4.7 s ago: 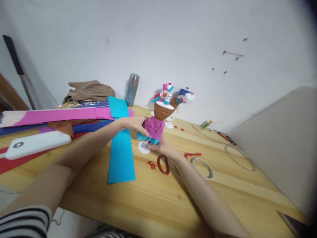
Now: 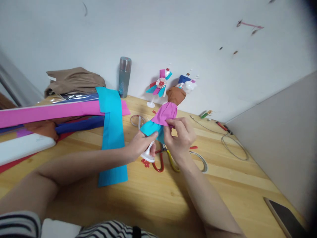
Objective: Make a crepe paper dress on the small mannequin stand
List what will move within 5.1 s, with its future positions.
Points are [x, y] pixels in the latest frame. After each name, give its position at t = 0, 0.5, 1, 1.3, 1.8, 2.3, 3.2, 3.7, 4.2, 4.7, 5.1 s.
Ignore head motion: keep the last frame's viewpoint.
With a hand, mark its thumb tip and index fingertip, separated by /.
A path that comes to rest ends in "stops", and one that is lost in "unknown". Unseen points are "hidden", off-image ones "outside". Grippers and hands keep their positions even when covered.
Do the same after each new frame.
small mannequin stand in brown, pink and turquoise crepe dress: [162, 120] [161, 122] [159, 125] [158, 124] [154, 129] [147, 144] [144, 148] stops
left hand: [161, 133]/[157, 145] [158, 133]/[156, 148] [159, 133]/[156, 149] [156, 134]/[156, 147] [155, 137]/[155, 146] [152, 152]/[151, 160] [143, 149]/[144, 151] [146, 149]/[145, 153] [144, 149]/[143, 148] stops
right hand: [167, 123]/[164, 124] [165, 122]/[164, 125] [164, 121]/[164, 124] [162, 123]/[161, 125] [157, 126]/[158, 129] [150, 137]/[152, 140] [146, 143]/[147, 146] [146, 142]/[148, 144] [147, 141]/[149, 144] [147, 142]/[148, 144] [147, 141]/[147, 143]

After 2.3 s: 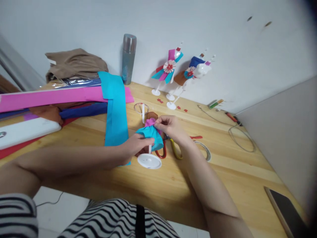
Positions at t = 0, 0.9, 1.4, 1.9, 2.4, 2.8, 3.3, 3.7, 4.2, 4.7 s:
left hand: [155, 139]/[154, 146] [146, 137]/[147, 139] [149, 136]/[148, 141] [147, 136]/[147, 136] [147, 137]/[146, 136] [146, 137]/[145, 136] [147, 138]/[148, 135] stops
right hand: [153, 124]/[156, 127] [149, 130]/[151, 133] [150, 130]/[151, 132] [150, 129]/[153, 131] [151, 130]/[151, 132] [151, 128]/[150, 131] [150, 129]/[153, 131] stops

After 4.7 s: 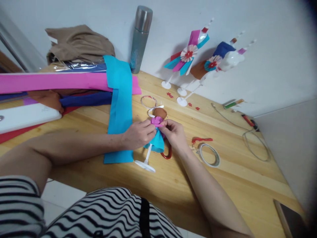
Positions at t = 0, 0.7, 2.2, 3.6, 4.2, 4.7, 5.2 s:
right hand: [158, 126]/[160, 129] [158, 127]/[160, 130] [160, 129]/[163, 130] [160, 129]/[163, 131] [160, 128]/[164, 131] [161, 131]/[164, 133] [162, 129]/[164, 132]

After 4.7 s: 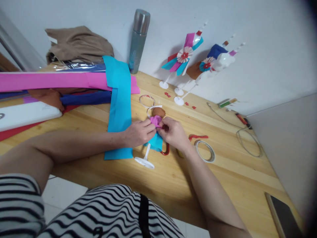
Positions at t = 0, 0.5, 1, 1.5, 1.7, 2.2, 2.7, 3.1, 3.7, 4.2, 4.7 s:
right hand: [159, 129]/[162, 130] [160, 126]/[162, 129] [161, 130]/[164, 133] [161, 129]/[164, 131] [162, 129]/[164, 131] [163, 129]/[165, 132] [164, 131]/[166, 133] [165, 130]/[166, 133] [158, 125]/[156, 124] [157, 122]/[156, 124] [157, 124]/[157, 126]

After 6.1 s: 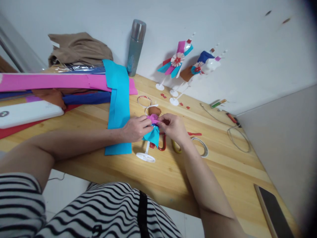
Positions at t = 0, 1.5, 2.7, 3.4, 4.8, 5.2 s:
left hand: [149, 129]/[150, 129] [150, 129]/[151, 128] [151, 121]/[146, 122] [149, 120]/[147, 120] [150, 117]/[145, 116] [150, 118]/[144, 116]
right hand: [157, 122]/[158, 124] [153, 120]/[155, 122] [153, 121]/[156, 124] [164, 122]/[162, 122] unknown

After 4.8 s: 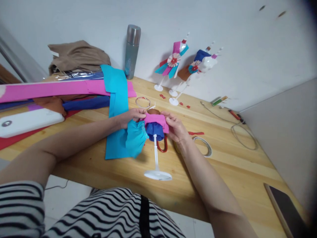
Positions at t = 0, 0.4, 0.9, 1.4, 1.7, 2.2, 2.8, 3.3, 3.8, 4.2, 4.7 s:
small mannequin stand in brown, pink and turquoise crepe dress: [155, 130] [154, 131] [154, 132] [154, 131] [151, 128] [152, 119] [149, 121] [149, 120] [146, 120] [145, 123] [145, 123]
left hand: [149, 118]/[144, 118] [149, 120]/[144, 118] [149, 123]/[146, 121] [150, 122]/[150, 119] [149, 117]/[149, 114] [136, 99]/[134, 100] [143, 108]/[144, 105] [151, 95]/[149, 107] [147, 102]/[147, 101] [145, 119]/[139, 114] [144, 116]/[139, 112]

